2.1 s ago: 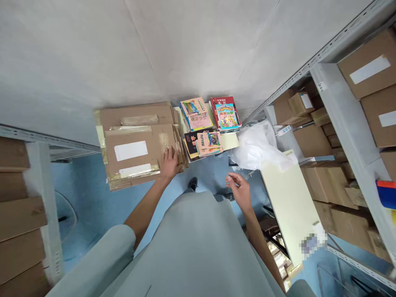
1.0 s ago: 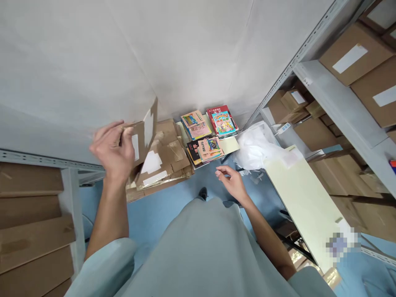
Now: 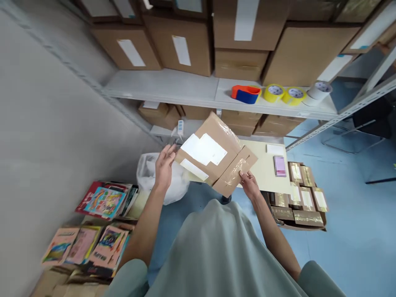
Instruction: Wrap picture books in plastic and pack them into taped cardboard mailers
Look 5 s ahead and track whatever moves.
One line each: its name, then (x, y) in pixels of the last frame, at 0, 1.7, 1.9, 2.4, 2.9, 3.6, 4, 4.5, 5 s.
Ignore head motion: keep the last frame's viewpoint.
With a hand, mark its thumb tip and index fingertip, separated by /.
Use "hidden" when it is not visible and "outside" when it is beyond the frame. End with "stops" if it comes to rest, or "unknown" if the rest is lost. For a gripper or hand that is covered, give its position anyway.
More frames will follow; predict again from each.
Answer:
small cardboard mailer box with white labels: (215, 154) (241, 150) (245, 152) (243, 154) (242, 155) (243, 154) (244, 154) (245, 158) (243, 158)
right hand: (240, 172)/(240, 170) (261, 149)/(254, 151) (264, 148)/(259, 149) (260, 150)/(258, 147) (261, 151)/(262, 148) (259, 151)/(259, 150) (260, 150)/(259, 154) (260, 157)/(260, 160) (259, 157)/(257, 159)

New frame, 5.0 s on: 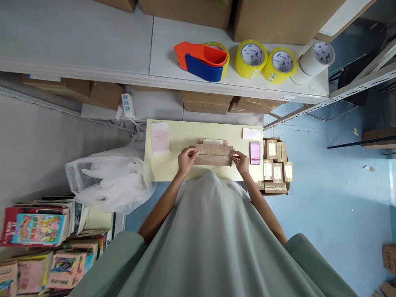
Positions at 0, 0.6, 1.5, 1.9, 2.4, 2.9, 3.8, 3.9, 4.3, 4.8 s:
orange and blue tape dispenser: (202, 61) (202, 61) (202, 61) (202, 61) (201, 64) (194, 136) (188, 165) (189, 167) (199, 168) (191, 158)
left hand: (199, 151)/(197, 151) (199, 150)/(195, 153) (198, 153)/(201, 151) (191, 113)/(195, 109) (156, 101)/(159, 95) (136, 143)/(140, 127) (158, 160)/(167, 162) (167, 159)/(175, 162) (179, 158)/(184, 159) (193, 153)/(193, 156)
right hand: (230, 154)/(230, 154) (229, 156)/(227, 154) (229, 154)/(229, 153) (214, 92)/(221, 78) (192, 73)/(211, 65) (189, 149)/(201, 139) (185, 178)/(197, 161) (184, 173)/(203, 168) (191, 170)/(216, 173) (188, 158)/(204, 163)

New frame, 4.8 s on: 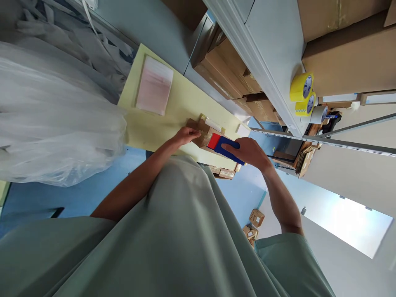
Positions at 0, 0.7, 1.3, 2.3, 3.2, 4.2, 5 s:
small cardboard mailer box with white labels: (205, 134) (207, 134) (208, 136) (213, 138) (222, 142) (220, 145) (219, 144)
orange and blue tape dispenser: (224, 146) (220, 144) (223, 147) (228, 150) (223, 147) (236, 155) (231, 153)
left hand: (203, 134)/(198, 135) (201, 134)/(198, 129) (211, 151)/(210, 132) (209, 145)/(215, 136) (207, 137)/(205, 135) (204, 136)/(198, 133) (201, 135)/(199, 137)
right hand: (219, 145)/(235, 156) (218, 141)/(231, 151) (222, 145)/(234, 154) (228, 150)/(236, 156) (223, 146)/(224, 144) (237, 154)/(237, 154) (228, 153)/(228, 154)

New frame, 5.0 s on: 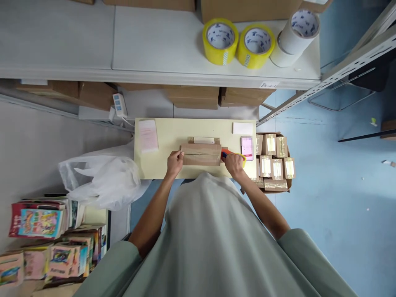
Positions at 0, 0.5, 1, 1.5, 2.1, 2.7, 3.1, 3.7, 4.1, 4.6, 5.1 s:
small cardboard mailer box with white labels: (202, 153) (194, 154) (194, 154) (194, 154) (196, 152) (195, 150) (196, 149) (196, 146) (199, 145) (197, 150) (196, 152)
orange and blue tape dispenser: (231, 157) (217, 127) (162, 37) (163, 46) stops
left hand: (182, 152)/(185, 154) (172, 131)/(171, 120) (125, 62)/(126, 32) (166, 148)/(166, 142) (189, 155)/(183, 157) (173, 152)/(178, 153) (175, 163)/(182, 158) (175, 147)/(175, 140) (180, 157)/(174, 144) (182, 165)/(165, 148) (183, 161)/(184, 164)
right hand: (225, 158)/(229, 159) (215, 130)/(227, 130) (165, 52)/(171, 39) (199, 123)/(205, 108) (205, 154)/(213, 154) (214, 156)/(212, 155) (216, 163)/(212, 159) (214, 149)/(214, 149) (218, 156)/(217, 157) (227, 154)/(230, 152) (213, 139)/(213, 139)

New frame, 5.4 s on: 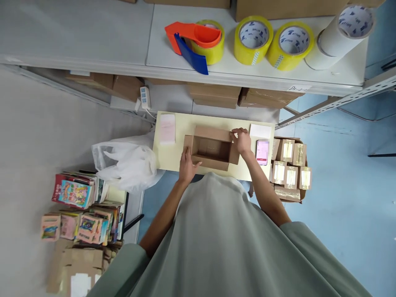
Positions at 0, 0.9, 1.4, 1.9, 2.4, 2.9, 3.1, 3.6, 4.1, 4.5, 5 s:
pink book wrapped in white plastic: (168, 129) (168, 129) (169, 128) (170, 128) (189, 140) (214, 141) (219, 147) (214, 151) (214, 153) (212, 149) (212, 149)
left hand: (202, 160)/(192, 147) (179, 140)/(178, 136) (171, 135)/(160, 129) (168, 133)/(164, 133) (186, 149)/(180, 144) (209, 149)/(205, 124) (212, 148)/(220, 144) (203, 147)/(207, 144) (203, 147)/(208, 146) (188, 146)/(187, 136) (205, 168)/(206, 148)
right hand: (230, 131)/(230, 132) (231, 142)/(231, 138) (224, 163)/(227, 160) (208, 154)/(211, 151) (192, 148)/(197, 145) (231, 149)/(226, 146) (231, 148)/(224, 144) (229, 151)/(225, 143) (228, 150)/(223, 148) (237, 150)/(236, 145) (217, 170)/(222, 151)

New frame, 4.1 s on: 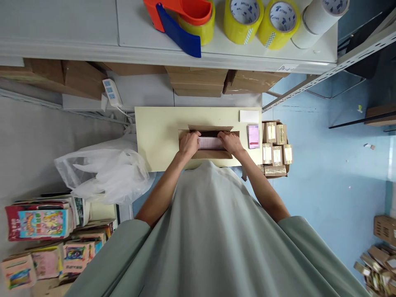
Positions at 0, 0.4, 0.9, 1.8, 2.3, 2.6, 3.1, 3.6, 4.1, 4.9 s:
orange and blue tape dispenser: (181, 19) (181, 19) (181, 19) (181, 19) (181, 19) (181, 19) (181, 19) (181, 19) (181, 19) (180, 45)
left hand: (198, 140)/(202, 138) (182, 140)/(179, 130) (205, 160)/(202, 139) (195, 142)/(194, 135) (186, 141)/(184, 138) (185, 142)/(185, 138) (184, 141)/(187, 138) (185, 140)/(186, 139) (163, 86)/(169, 81) (114, 99)/(122, 95)
right hand: (224, 138)/(218, 137) (234, 136)/(232, 132) (218, 160)/(219, 140) (227, 142)/(226, 137) (221, 139)/(221, 140) (220, 139)/(222, 140) (220, 138)/(222, 139) (218, 139)/(222, 139) (192, 61)/(199, 36) (166, 63)/(189, 42)

